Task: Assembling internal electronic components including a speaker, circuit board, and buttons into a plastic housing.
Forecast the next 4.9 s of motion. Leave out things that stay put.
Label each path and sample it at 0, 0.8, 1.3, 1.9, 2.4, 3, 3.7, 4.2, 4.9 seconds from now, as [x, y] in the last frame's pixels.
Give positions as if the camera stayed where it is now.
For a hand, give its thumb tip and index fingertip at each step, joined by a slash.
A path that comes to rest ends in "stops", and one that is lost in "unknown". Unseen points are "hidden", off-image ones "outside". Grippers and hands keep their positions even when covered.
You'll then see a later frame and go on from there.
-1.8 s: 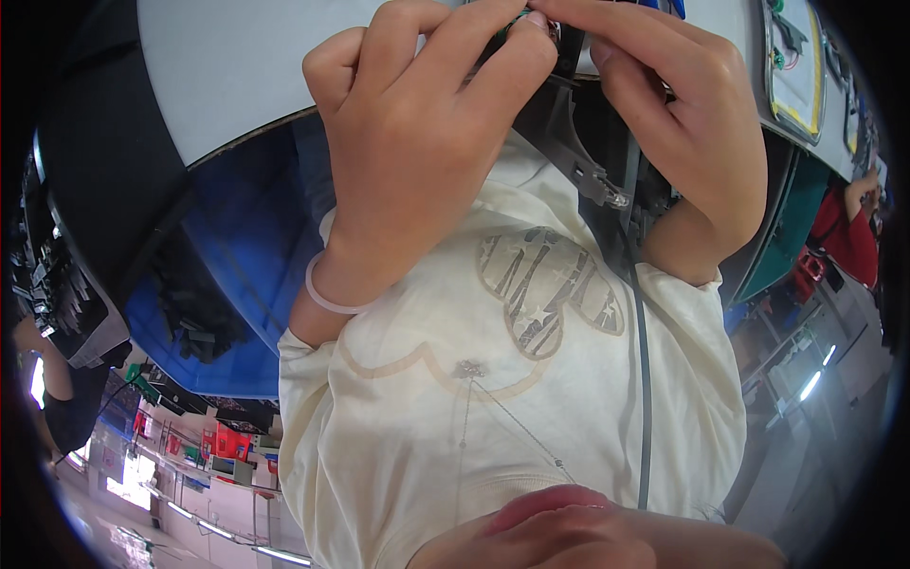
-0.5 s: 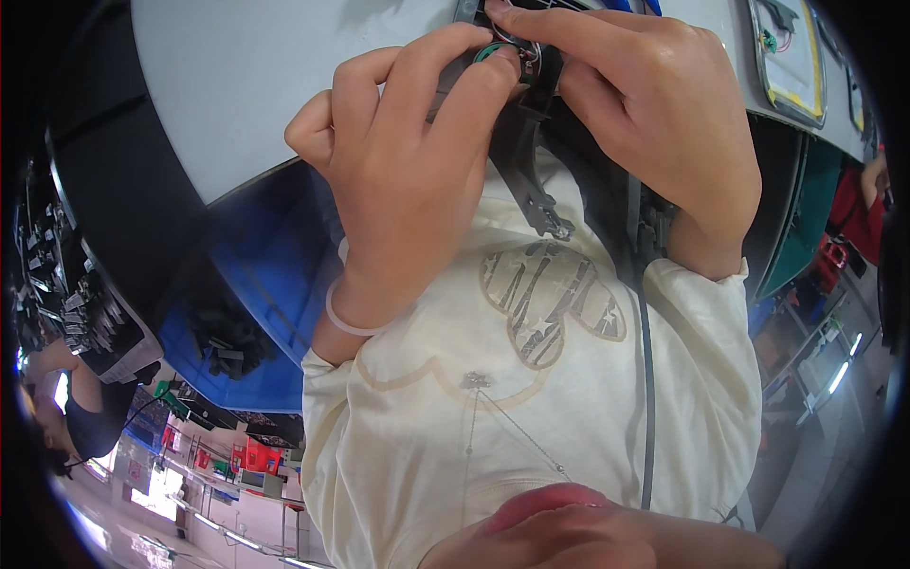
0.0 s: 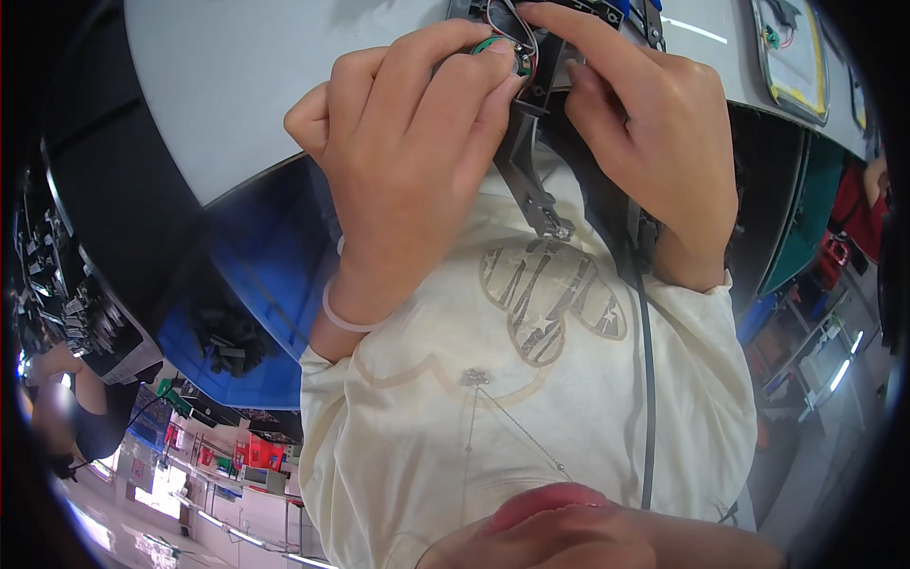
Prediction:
dark plastic housing with speaker, wires and red buttons: [532, 65] [524, 35] [534, 39] [535, 41] [539, 45] [533, 45] [543, 40] [540, 39] [535, 42]
left hand: [491, 81]/[496, 57] [489, 73]/[493, 52] [502, 76]/[503, 56] [480, 76]/[485, 62] [490, 85]/[495, 72] [488, 93]/[492, 76] [493, 93]/[497, 75] stops
right hand: [587, 88]/[554, 21] outside outside outside outside outside outside outside outside

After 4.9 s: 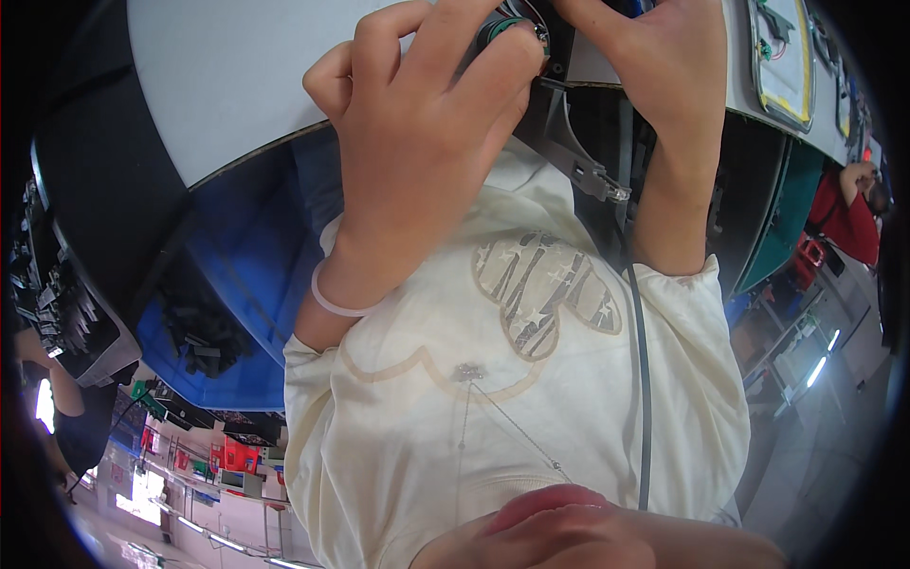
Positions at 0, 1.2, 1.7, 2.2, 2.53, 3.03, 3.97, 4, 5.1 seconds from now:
dark plastic housing with speaker, wires and red buttons: [552, 37] [556, 38] [534, 36] [527, 43] [528, 43] [514, 32] [486, 5] [494, 3] [508, 4]
dark gray plastic housing cover: hidden hidden hidden hidden hidden hidden [699, 156] [703, 161] [789, 108]
left hand: [501, 84]/[515, 64] [505, 82]/[523, 60] [496, 98]/[518, 67] [495, 113]/[511, 74] [503, 114]/[516, 67] [494, 95]/[497, 72] [463, 57]/[460, 45] [465, 54]/[461, 42] [500, 50]/[479, 38]
right hand: outside outside outside outside outside [659, 8]/outside [687, 156]/[706, 160] [695, 157]/[716, 160] [792, 113]/[819, 88]

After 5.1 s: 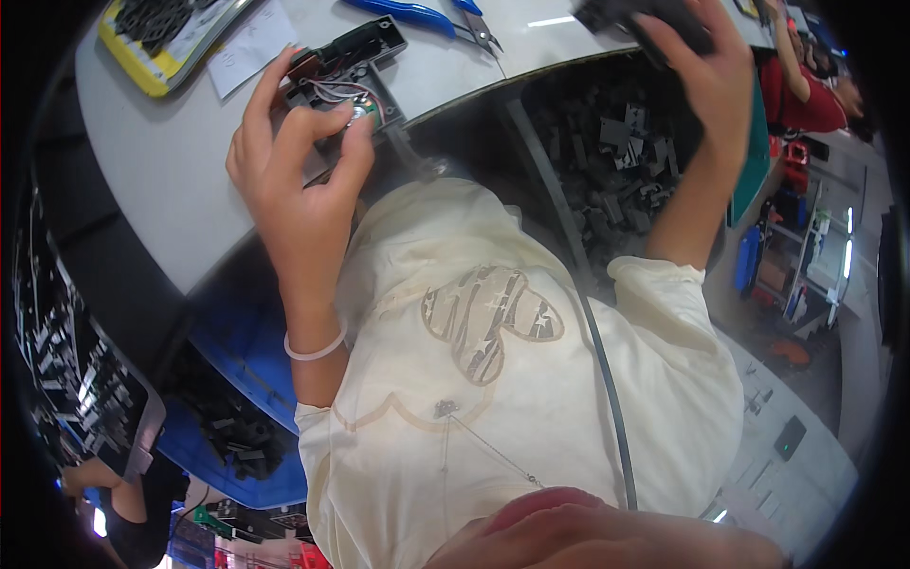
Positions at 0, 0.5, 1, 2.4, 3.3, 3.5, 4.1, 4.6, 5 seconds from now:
dark plastic housing with speaker, wires and red buttons: [351, 85] [359, 86] [363, 82] [377, 108] [343, 132] [348, 131] [292, 130] [292, 130] [352, 144]
dark gray plastic housing cover: [647, 17] [545, 18] [545, 4] [364, 88] [350, 103] [355, 98] [318, 100] [318, 100] [344, 110]
left hand: [362, 122]/[343, 122] [367, 125]/[351, 124] [369, 121]/[352, 117] [384, 141]/[387, 135] [381, 143]/[263, 54] [380, 144]/[265, 51] [323, 148]/[227, 66] [315, 122]/[279, 76] [383, 137]/[306, 67]
right hand: [651, 19]/outside [552, 66]/outside [560, 56]/outside [424, 167]/[352, 65] [393, 150]/[353, 56] [409, 143]/[365, 52] [287, 117]/[245, 21] [319, 26]/outside [382, 92]/[372, 35]

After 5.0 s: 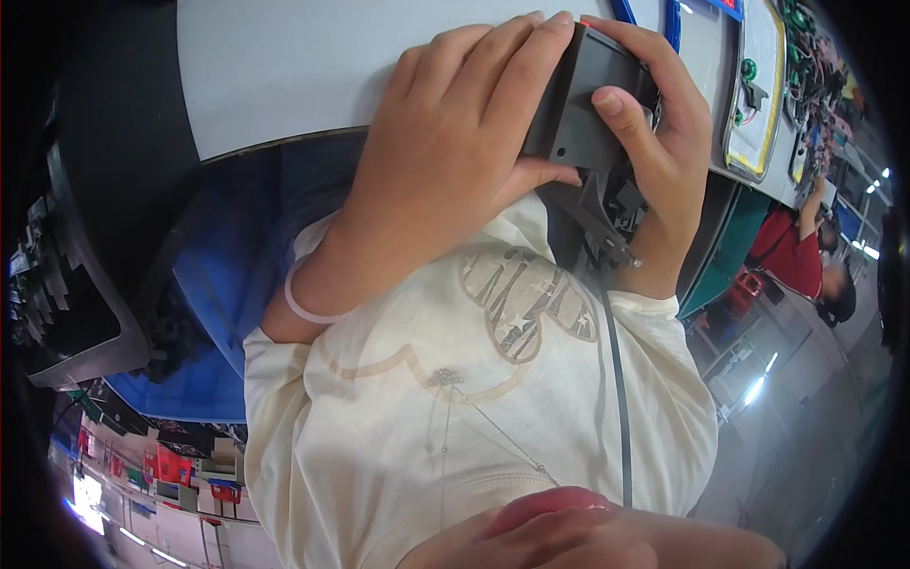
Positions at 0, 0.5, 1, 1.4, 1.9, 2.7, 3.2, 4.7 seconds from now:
dark plastic housing with speaker, wires and red buttons: [547, 121] [528, 198] [499, 208] [485, 211] [471, 204] [447, 179] [451, 176] [459, 196]
dark gray plastic housing cover: [590, 100] [540, 212] [506, 235] [487, 247] [479, 232] [450, 164] [476, 161] [489, 182]
left hand: [545, 123]/[555, 15] [497, 245]/[529, 133] [487, 282]/[456, 158] [466, 280]/[441, 182] [453, 257]/[435, 179] [434, 140]/[409, 119] [475, 217]/[441, 111] [476, 235]/[455, 135]
right hand: [589, 93]/[594, 31] [564, 210]/[550, 87] [501, 290]/[502, 141] [509, 277]/[507, 181] [498, 249]/[497, 185] [462, 173]/[463, 111] [483, 219]/[461, 112] [502, 229]/[475, 133]

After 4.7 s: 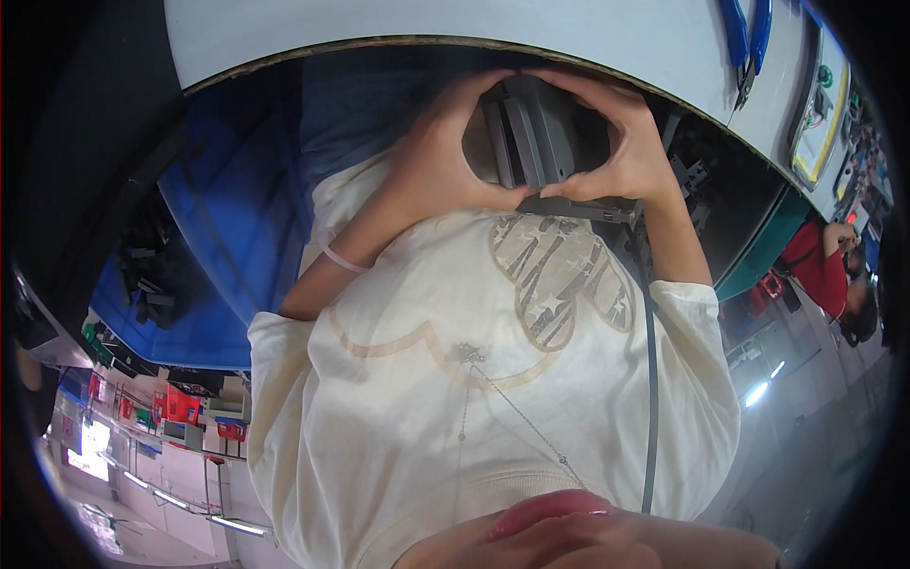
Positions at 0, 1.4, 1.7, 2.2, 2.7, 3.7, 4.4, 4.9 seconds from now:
dark plastic housing with speaker, wires and red buttons: [506, 142] [522, 126] [508, 122] [495, 130] [517, 142] [507, 138] [522, 153] [521, 148]
dark gray plastic housing cover: [543, 131] [592, 126] [666, 194] [676, 42] [692, 71] stops
left hand: [520, 189]/[508, 73] [523, 186]/[502, 52] [496, 192]/[504, 42] [474, 139]/[476, 33] [495, 134]/[498, 49] [503, 180]/[452, 42] [525, 200]/[511, 62] [519, 187]/[494, 60]
right hand: [551, 187]/[533, 73] [572, 189]/[607, 74] [651, 266]/[689, 110] [662, 52]/[733, 9] [522, 174]/[525, 161] [549, 171]/[544, 146] [564, 169]/[551, 158] [564, 178]/[553, 156]

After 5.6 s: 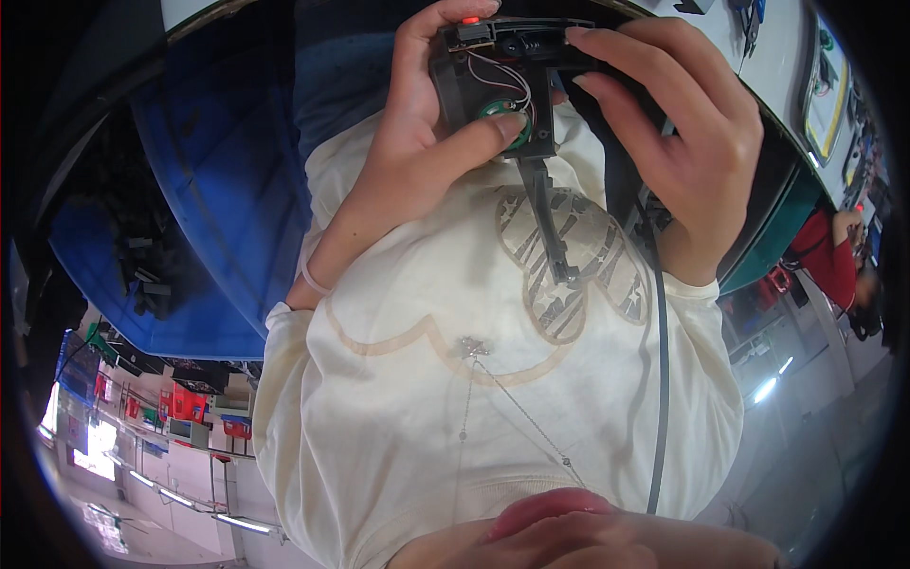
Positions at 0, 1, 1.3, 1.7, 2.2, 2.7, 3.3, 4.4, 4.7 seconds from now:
dark plastic housing with speaker, wires and red buttons: [505, 83] [505, 89] [519, 96] [529, 109] [536, 126] [533, 126] [519, 103] [505, 112] [503, 113]
left hand: [515, 119]/outside [515, 134]/[463, 7] [520, 141]/[474, 11] [525, 156]/[490, 24] [532, 169]/[529, 49] [532, 177]/[523, 46] [524, 114]/[506, 17] [483, 88]/[495, 37] [485, 90]/[497, 39]
right hand: [590, 85]/[572, 43] [547, 72]/[568, 39] [564, 52]/[591, 38] [560, 67]/[583, 60] [587, 102]/[614, 84] [588, 101]/[612, 85] [564, 63]/[581, 54] [547, 72]/[568, 62] [544, 72]/[565, 62]

